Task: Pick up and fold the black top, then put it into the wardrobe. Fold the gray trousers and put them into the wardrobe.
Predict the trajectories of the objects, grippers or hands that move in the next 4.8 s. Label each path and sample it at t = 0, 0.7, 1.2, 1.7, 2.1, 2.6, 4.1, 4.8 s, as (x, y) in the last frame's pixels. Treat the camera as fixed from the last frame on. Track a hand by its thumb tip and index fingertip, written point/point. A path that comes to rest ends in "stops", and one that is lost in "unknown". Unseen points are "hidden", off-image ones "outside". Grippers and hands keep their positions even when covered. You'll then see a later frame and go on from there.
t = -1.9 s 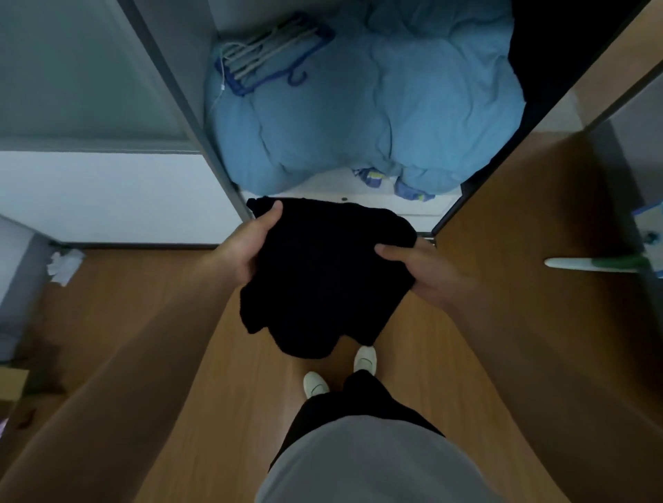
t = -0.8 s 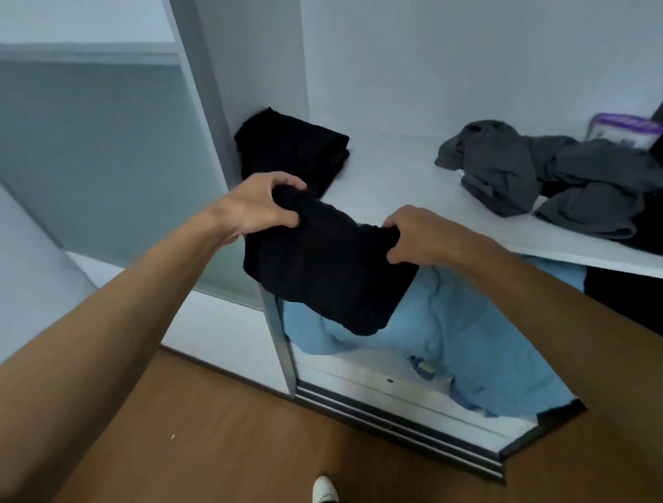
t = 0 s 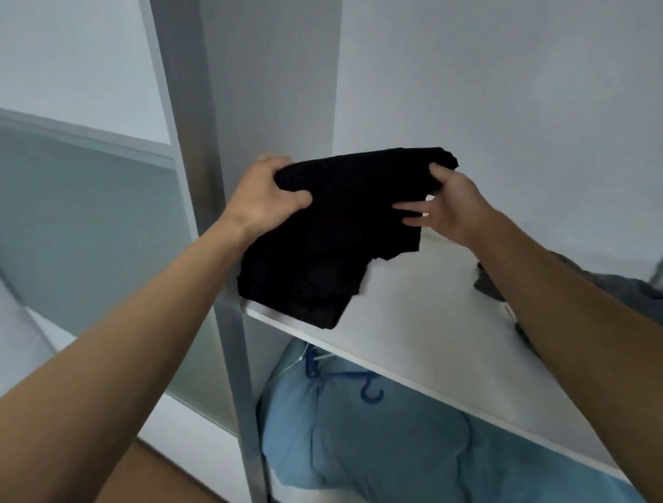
plain black top: (357, 205) (308, 246) (309, 242) (316, 240) stops
gray trousers: (580, 285) (580, 285) (580, 285) (580, 285) (589, 316) (586, 322) (494, 415) outside
left hand: (306, 198)/(304, 186) (324, 217)/(294, 219) (317, 230)/(299, 225) (462, 304)/(465, 305) (548, 330)/(542, 325) (589, 325)/(574, 327) outside outside
right hand: (426, 168)/(409, 170) (329, 206)/(324, 204) (345, 209)/(346, 222) (556, 299)/(561, 304) (606, 379)/(615, 373) outside (613, 490)/(605, 443) outside

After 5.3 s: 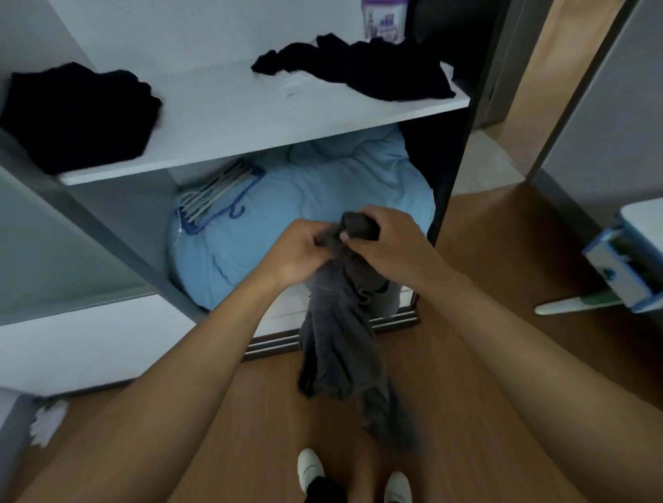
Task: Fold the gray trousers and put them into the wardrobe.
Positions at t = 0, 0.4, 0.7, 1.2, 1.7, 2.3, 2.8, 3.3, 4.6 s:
gray trousers: (344, 311) (316, 309) (278, 345) (256, 355) (249, 353) (269, 333) (264, 319) (264, 341) (249, 305)
left hand: (340, 253)/(345, 251) (274, 316)/(277, 317) (239, 285)/(243, 287) (221, 298)/(238, 291) (220, 284)/(229, 297) (200, 309)/(198, 310) (214, 289)/(203, 284) (183, 310)/(180, 299) (242, 234)/(247, 237)
right hand: (339, 234)/(352, 231) (316, 221)/(309, 222) (314, 345)/(324, 331) (266, 296)/(245, 300) (235, 324)/(268, 287) (338, 270)/(325, 278) (349, 272)/(339, 276) (368, 288)/(371, 289) (265, 234)/(252, 213)

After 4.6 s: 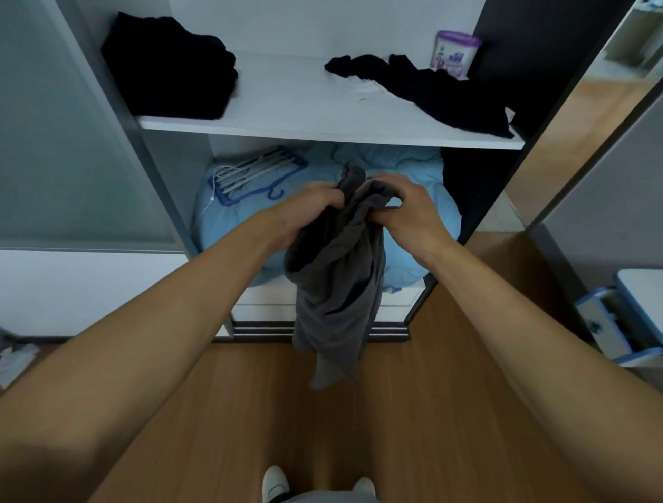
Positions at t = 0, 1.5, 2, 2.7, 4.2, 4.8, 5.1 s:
gray trousers: (337, 272) (329, 296) (366, 281) (349, 301) (345, 331) (361, 352) (355, 349)
left hand: (345, 208)/(358, 210) (312, 257)/(309, 243) (334, 198)/(342, 201) (335, 234)/(345, 242) (289, 276)/(320, 292) (335, 322)/(337, 317) (323, 283)/(338, 297)
right hand: (367, 212)/(361, 191) (369, 262)/(356, 247) (440, 201)/(402, 210) (407, 270)/(388, 272) (390, 285)/(374, 287) (400, 315)/(387, 311) (399, 328)/(390, 322)

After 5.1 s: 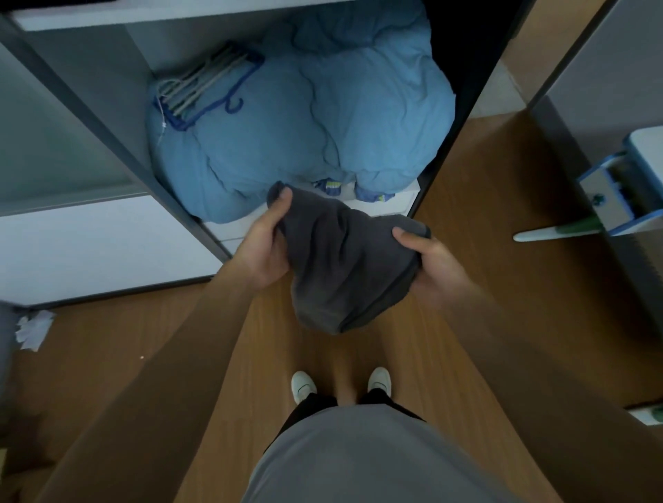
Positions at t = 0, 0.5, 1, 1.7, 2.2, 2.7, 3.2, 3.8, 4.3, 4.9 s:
gray trousers: (344, 261) (337, 268) (325, 255) (317, 252) (318, 261) (318, 232) (325, 218) (318, 246) (331, 253) (312, 240)
left hand: (296, 195)/(318, 209) (292, 193)/(307, 211) (284, 223)/(292, 220) (276, 190)/(258, 190) (285, 240)/(287, 196) (268, 203)/(267, 184) (294, 114)/(298, 108) (223, 172)/(259, 187) (295, 209)/(298, 208) (280, 167)/(295, 178)
right hand: (389, 231)/(380, 227) (380, 236)/(374, 234) (353, 201)/(332, 202) (363, 210)/(367, 211) (365, 240)/(350, 217) (363, 189)/(363, 189) (374, 209)/(365, 205) (333, 193)/(327, 185) (360, 179)/(349, 190) (348, 215)/(352, 197)

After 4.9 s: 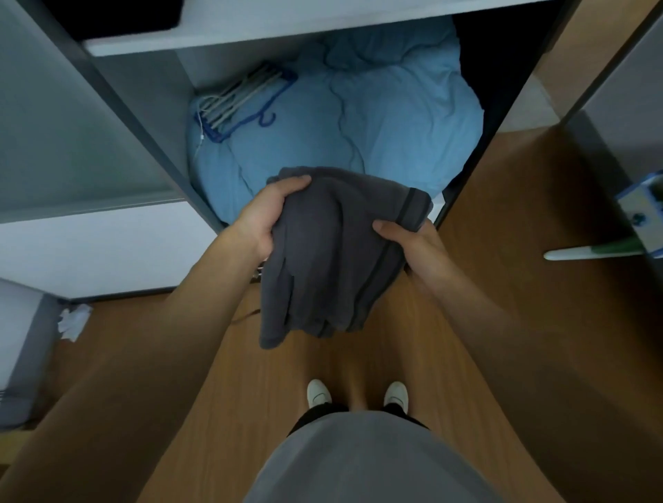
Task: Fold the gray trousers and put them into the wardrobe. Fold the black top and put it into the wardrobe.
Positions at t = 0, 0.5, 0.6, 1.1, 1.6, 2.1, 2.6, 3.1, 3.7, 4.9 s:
gray trousers: (337, 249) (360, 285) (351, 285) (307, 241) (295, 157) (188, 5) outside outside outside outside
left hand: (310, 179)/(324, 190) (316, 277)/(318, 254) (308, 263)/(308, 242) (278, 208)/(283, 179) (226, 166)/(228, 125) (141, 10)/outside outside outside outside outside
right hand: (372, 226)/(377, 209) (391, 234)/(385, 241) (393, 246)/(389, 255) (391, 212)/(403, 224) (387, 142)/(335, 159) outside outside outside outside outside

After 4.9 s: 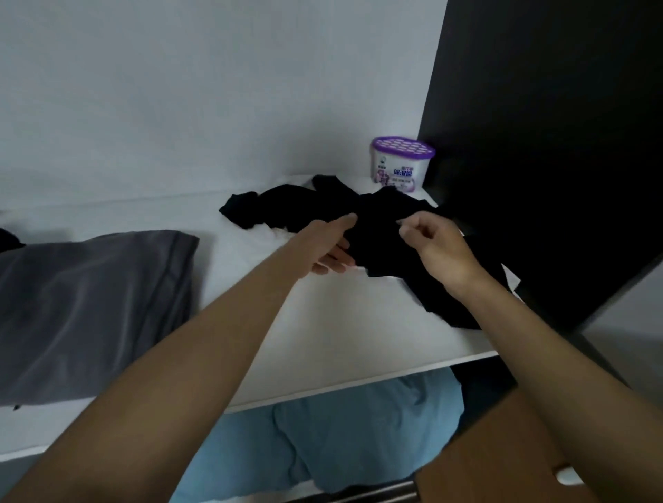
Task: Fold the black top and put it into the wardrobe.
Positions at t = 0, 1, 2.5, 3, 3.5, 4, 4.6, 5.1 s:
black top with white lettering: (381, 233) (330, 210) outside outside outside outside outside outside
left hand: (356, 218)/(351, 249) (217, 268)/(260, 258) unknown
right hand: (401, 230)/(397, 236) (320, 297)/(317, 264) outside unknown

